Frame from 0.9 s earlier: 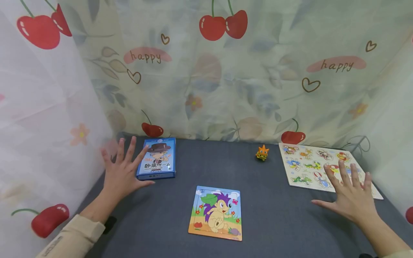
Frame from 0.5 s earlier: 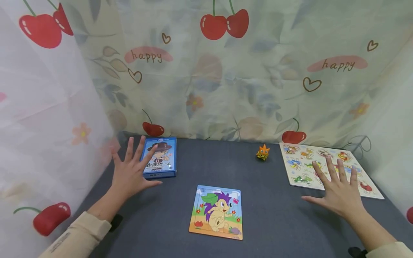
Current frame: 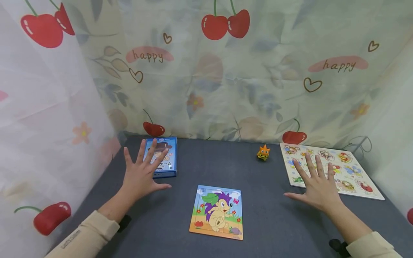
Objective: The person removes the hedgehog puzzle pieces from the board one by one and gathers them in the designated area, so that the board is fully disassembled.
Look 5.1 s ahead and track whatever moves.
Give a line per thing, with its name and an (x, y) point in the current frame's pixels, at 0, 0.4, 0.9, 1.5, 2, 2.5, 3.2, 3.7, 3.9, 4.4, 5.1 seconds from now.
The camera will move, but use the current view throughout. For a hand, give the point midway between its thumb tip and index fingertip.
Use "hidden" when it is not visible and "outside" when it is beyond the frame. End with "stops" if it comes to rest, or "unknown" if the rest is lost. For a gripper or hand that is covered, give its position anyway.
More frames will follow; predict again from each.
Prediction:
left hand: (170, 168) (176, 171) (188, 181) (197, 194) (204, 204) (206, 208) (204, 216) stops

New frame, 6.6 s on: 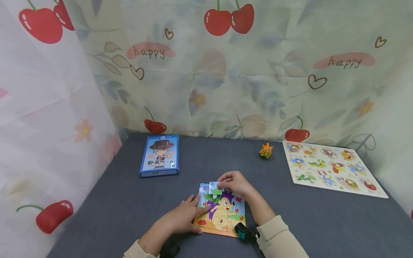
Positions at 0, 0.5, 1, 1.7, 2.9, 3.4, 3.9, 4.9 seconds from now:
sky and green leaf puzzle piece: (215, 188) (228, 185) (246, 186) (259, 191) stops
right hand: (218, 181) (231, 178) (247, 178) (258, 182) (259, 185) (259, 184) (244, 180) (219, 187)

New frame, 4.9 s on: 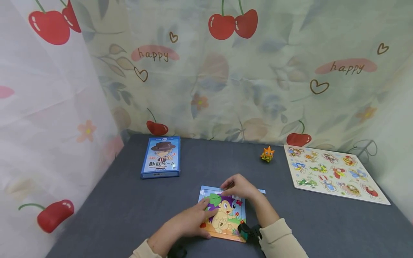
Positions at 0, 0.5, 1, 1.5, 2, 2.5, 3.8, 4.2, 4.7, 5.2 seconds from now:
purple spines and leaf puzzle piece: (224, 197) (223, 197) (224, 196) (223, 197) (223, 197) (222, 196) (231, 193) (245, 191) (258, 191) (268, 192)
right hand: (220, 189) (217, 191) (217, 191) (219, 190) (225, 190) (226, 191) (234, 187) (246, 185) (260, 184) (269, 185)

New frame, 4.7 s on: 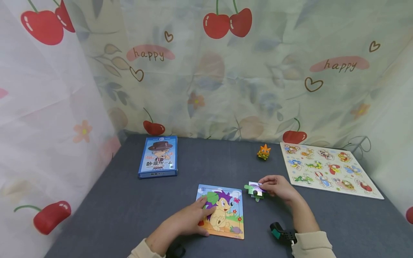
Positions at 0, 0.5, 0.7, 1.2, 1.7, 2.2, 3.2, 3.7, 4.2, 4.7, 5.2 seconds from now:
purple spines and leaf puzzle piece: (255, 188) (265, 190) (268, 190) (276, 191) (279, 192) stops
right hand: (257, 182) (266, 182) (269, 182) (276, 183) (279, 185) (279, 187) (279, 190) (279, 190) (278, 190) (277, 189) (265, 184)

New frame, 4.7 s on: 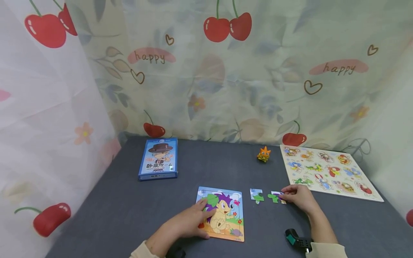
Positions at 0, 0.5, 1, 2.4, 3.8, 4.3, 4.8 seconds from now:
pink butterfly puzzle piece: (235, 200) (235, 200) (235, 200) (235, 199) (236, 198) (238, 195) (249, 195)
left hand: (215, 220) (217, 221) (228, 222) unknown
right hand: (277, 191) (265, 186) (244, 185) (230, 194) (233, 193) (239, 189) (250, 189)

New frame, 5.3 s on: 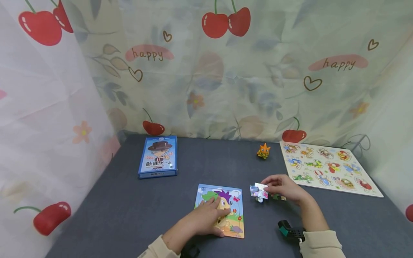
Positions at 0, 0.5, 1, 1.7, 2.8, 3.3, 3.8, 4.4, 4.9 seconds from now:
pink butterfly puzzle piece: (261, 191) (274, 191) (284, 192) (299, 196) stops
right hand: (260, 184) (272, 182) (282, 184) (296, 188) (299, 189) (299, 190) (299, 190) (298, 189) (301, 185)

